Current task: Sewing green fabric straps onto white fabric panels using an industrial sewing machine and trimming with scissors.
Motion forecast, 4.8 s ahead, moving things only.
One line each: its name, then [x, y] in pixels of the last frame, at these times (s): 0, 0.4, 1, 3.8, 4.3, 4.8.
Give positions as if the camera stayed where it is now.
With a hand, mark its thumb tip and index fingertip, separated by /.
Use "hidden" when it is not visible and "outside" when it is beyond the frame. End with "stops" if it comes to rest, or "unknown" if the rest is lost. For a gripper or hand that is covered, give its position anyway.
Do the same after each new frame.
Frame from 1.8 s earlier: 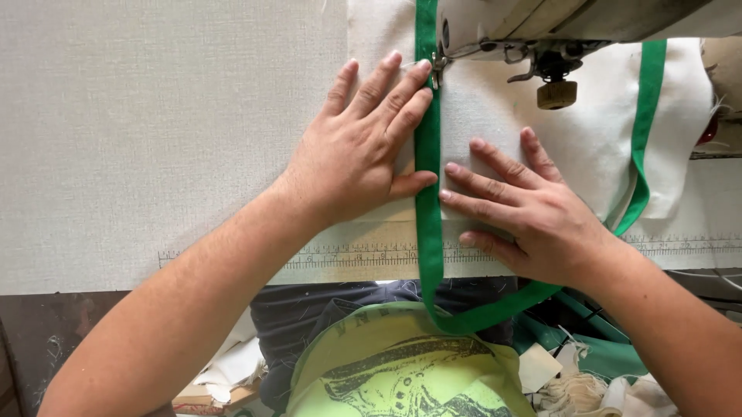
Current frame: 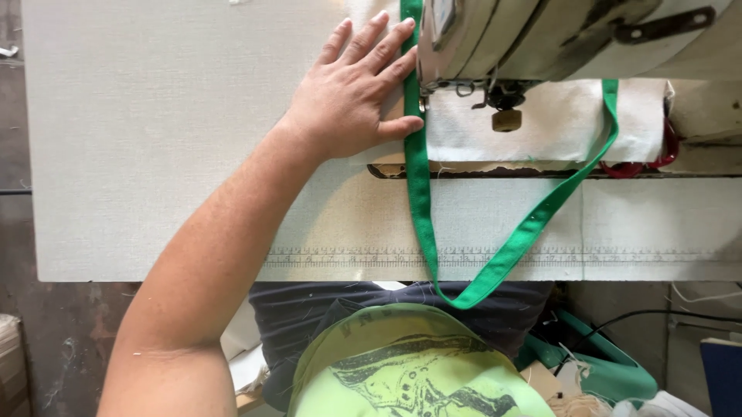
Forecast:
white fabric panel with green straps: [527, 104] [529, 106] [315, 94] [326, 186] [328, 169] [332, 169]
left hand: [427, 119]/[427, 41] [429, 119]/[429, 40] [385, 119]/[335, 53] [425, 209]/[423, 132] [427, 201]/[423, 124] [433, 279]/[430, 189]

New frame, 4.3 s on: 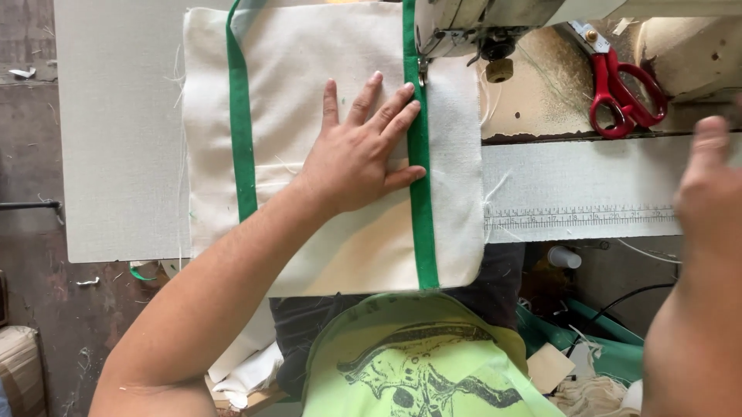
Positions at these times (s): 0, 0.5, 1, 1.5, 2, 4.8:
white fabric panel with green straps: [333, 148] [336, 147] [331, 110] [329, 84] [330, 80] hidden
left hand: [427, 173]/[419, 102] [436, 246]/[430, 161] [434, 200]/[426, 114] [435, 164]/[419, 103] [431, 185]/[421, 104] unknown
right hand: [704, 122]/[694, 203] [459, 262]/[438, 230] [450, 222]/[434, 185] [443, 194]/[433, 155] [457, 221]/[438, 186] unknown

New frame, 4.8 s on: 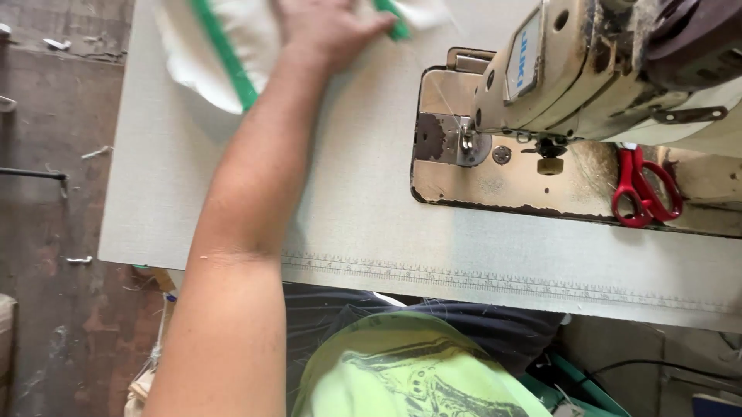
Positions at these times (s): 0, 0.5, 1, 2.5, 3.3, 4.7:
white fabric panel with green straps: hidden [230, 214] [278, 240] [230, 154] [341, 246] [425, 344]
red-handled scissors: [638, 176] [633, 203] [631, 216] [652, 218] [671, 184] [671, 184]

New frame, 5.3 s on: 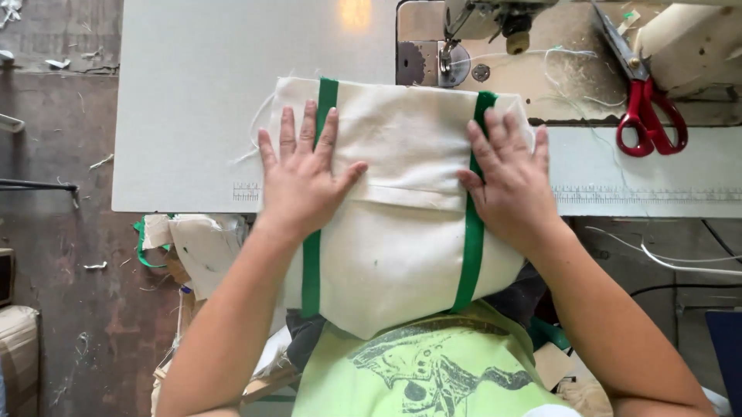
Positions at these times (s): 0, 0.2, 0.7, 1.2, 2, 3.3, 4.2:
white fabric panel with green straps: [394, 203] [390, 198] [389, 189] [357, 161] [357, 168] [299, 119] [342, 174]
left hand: [365, 166]/[336, 113] [409, 155]/[378, 96] [366, 145]/[336, 88] [348, 106]/[304, 54] [332, 123]/[279, 78] [317, 57]/outside [381, 126]/[360, 60]
right hand: [464, 166]/[473, 125] [457, 165]/[465, 120] [452, 152]/[477, 97] [469, 88]/[472, 47] [474, 120]/[510, 69] [463, 167]/[476, 121] [449, 179]/[473, 160]

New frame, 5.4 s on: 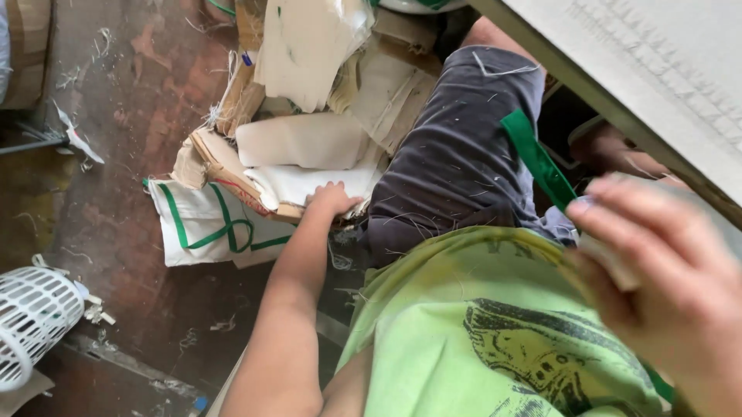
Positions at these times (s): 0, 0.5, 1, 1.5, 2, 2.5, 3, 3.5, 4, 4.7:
white fabric panel with green straps: [609, 261] [609, 261] [609, 261] [669, 299] [664, 335] hidden outside hidden hidden hidden
pale yellow fabric sheet: [345, 83] [361, 70] [368, 77] [555, 253] hidden outside [388, 36] [390, 53] [394, 76] outside
left hand: [363, 196]/[340, 188] [361, 123]/[341, 99] [332, 106]/[327, 112] [484, 160]/[469, 145] [654, 345]/[636, 334] unknown

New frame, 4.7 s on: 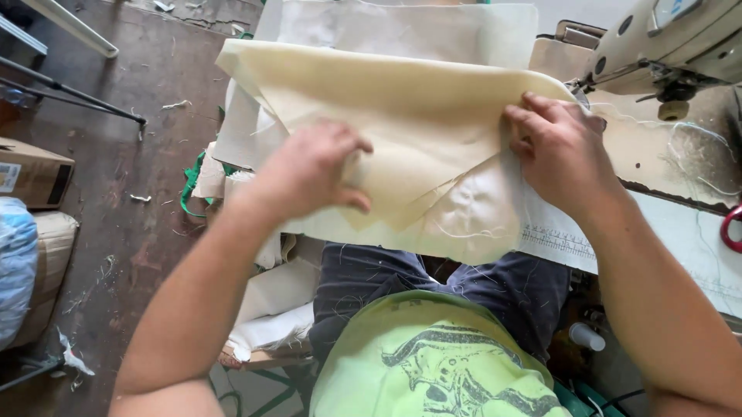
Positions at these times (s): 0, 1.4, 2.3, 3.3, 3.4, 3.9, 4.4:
pale yellow fabric sheet: [388, 122] [402, 113] [403, 120] [378, 133] [379, 141] [385, 137] [379, 137]
right hand: [511, 142]/[506, 111] [539, 217]/[515, 198] [521, 205]/[497, 185] [529, 221]/[503, 209] [509, 222]/[492, 203] [484, 205]/[486, 182] [479, 206]/[485, 183]

